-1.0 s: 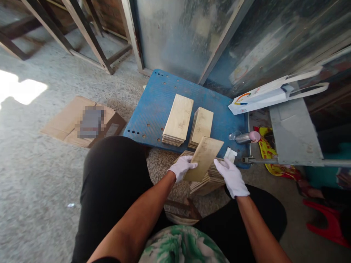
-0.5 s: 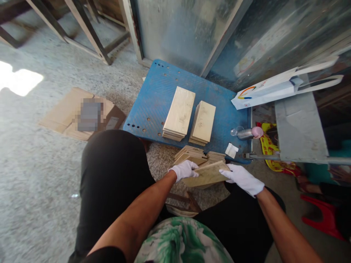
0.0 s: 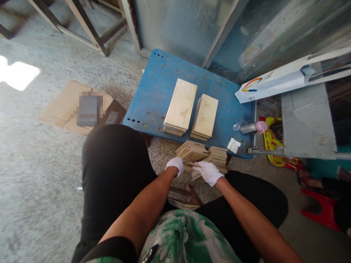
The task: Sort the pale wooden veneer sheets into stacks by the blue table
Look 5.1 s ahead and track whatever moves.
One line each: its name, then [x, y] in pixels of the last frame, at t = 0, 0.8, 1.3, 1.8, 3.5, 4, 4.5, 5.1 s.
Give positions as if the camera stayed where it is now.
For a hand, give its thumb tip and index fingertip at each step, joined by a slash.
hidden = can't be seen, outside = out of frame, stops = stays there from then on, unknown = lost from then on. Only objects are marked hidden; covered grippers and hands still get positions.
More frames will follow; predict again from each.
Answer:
pale wooden veneer sheet: [190, 166] [190, 157] [192, 156] [192, 156] [192, 156] [192, 156] hidden hidden
pale wooden veneer sheet: [206, 115] [206, 115] [206, 115] [206, 112] [209, 162] [193, 170] [189, 157] [190, 155]
left hand: [187, 165]/[185, 162] [188, 164]/[186, 162] [188, 167]/[186, 165] [194, 163]/[196, 158] [195, 168]/[199, 165] [187, 169]/[185, 168] [191, 168]/[190, 166] [187, 175]/[188, 169]
right hand: [194, 166]/[193, 165] [199, 155]/[197, 154] [198, 130]/[215, 128] [192, 126]/[215, 124] [223, 159]/[222, 156] [198, 172]/[197, 169] [193, 161]/[193, 159] [211, 139]/[212, 142]

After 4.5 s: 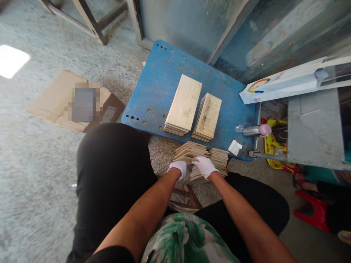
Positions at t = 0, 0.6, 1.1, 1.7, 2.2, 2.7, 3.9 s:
dark-stained pale veneer sheet: [209, 115] [209, 115] [209, 115] [210, 113] [207, 140] [210, 150] [196, 165]
left hand: [191, 169]/[190, 168] [187, 176]/[188, 171] unknown
right hand: [193, 162]/[193, 160] [214, 141]/[215, 143] [194, 125]/[218, 124] [196, 130]/[220, 124] [196, 161]/[219, 149] [219, 145]/[228, 143] [199, 169]/[196, 166]

